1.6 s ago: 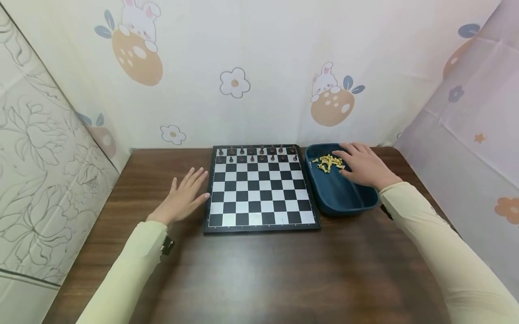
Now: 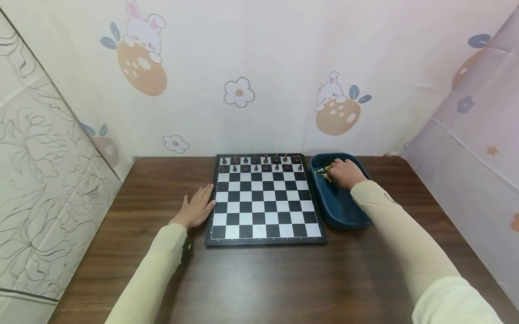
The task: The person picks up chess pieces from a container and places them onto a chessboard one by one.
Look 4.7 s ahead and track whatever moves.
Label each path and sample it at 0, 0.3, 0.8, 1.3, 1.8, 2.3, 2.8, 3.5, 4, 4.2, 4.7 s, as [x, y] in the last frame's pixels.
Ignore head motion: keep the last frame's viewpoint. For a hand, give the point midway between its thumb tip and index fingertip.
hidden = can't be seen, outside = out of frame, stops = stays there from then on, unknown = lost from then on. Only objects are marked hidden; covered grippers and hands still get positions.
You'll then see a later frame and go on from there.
gold chess king: hidden hidden hidden hidden hidden hidden [329, 177] [306, 188] [282, 213] [277, 218] [275, 223]
right hand: [341, 179] [339, 179] [340, 176] [343, 176] [345, 176] [346, 176] [341, 177] [317, 187] [292, 212] [287, 217] [283, 223]

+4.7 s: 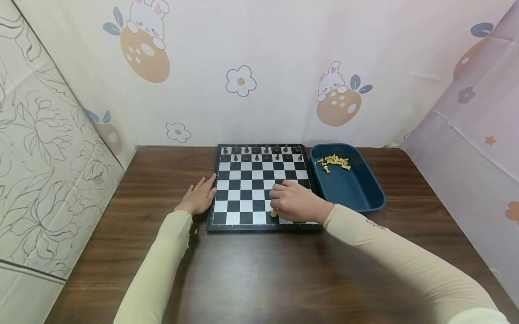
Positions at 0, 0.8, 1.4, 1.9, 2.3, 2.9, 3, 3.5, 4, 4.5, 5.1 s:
right hand: [282, 211] [282, 215] [298, 194] [319, 177] [335, 168] [340, 171] [340, 172] [339, 173] [339, 173] [342, 169] [343, 167]

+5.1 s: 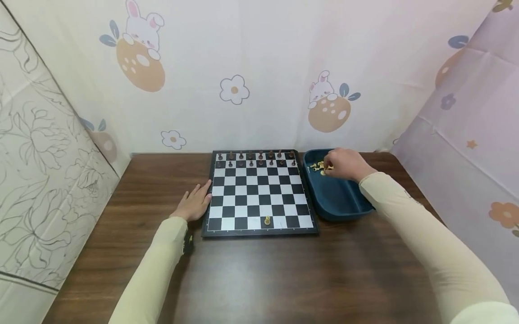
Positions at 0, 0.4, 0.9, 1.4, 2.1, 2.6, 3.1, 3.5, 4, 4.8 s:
gold chess rook: [323, 172] [321, 178] [307, 206] [305, 214] [304, 219] stops
right hand: [334, 171] [333, 180] [318, 206] [315, 214] [311, 219] [313, 216] [327, 193] [336, 176] [335, 163] [334, 163]

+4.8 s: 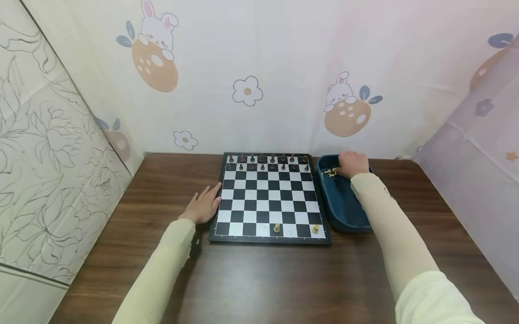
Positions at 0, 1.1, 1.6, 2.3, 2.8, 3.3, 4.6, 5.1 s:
gold chess bishop: hidden [338, 169] [342, 170] [329, 188] [304, 208] [292, 226] stops
right hand: [350, 170] [352, 170] [358, 173] [341, 188] [314, 208] [301, 224] [324, 202] [341, 177]

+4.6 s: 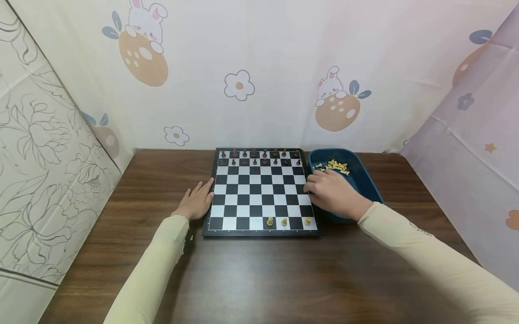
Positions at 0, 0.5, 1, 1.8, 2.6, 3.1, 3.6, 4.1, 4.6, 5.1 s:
gold chess knight: hidden hidden hidden hidden hidden hidden [316, 168] [323, 166] [324, 175] [313, 190]
right hand: [316, 195] [332, 171] [329, 170] [328, 173] [326, 172] [327, 171] [330, 168] [338, 165] [338, 174] [325, 190]

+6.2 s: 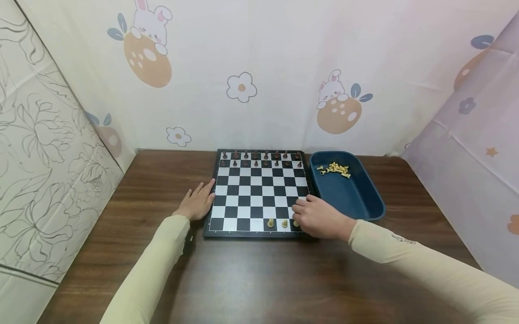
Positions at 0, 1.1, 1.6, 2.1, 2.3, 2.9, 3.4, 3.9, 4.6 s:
right hand: [305, 224] [327, 181] [337, 166] [342, 167] [342, 169] [344, 173] [342, 175] [345, 171] [337, 168]

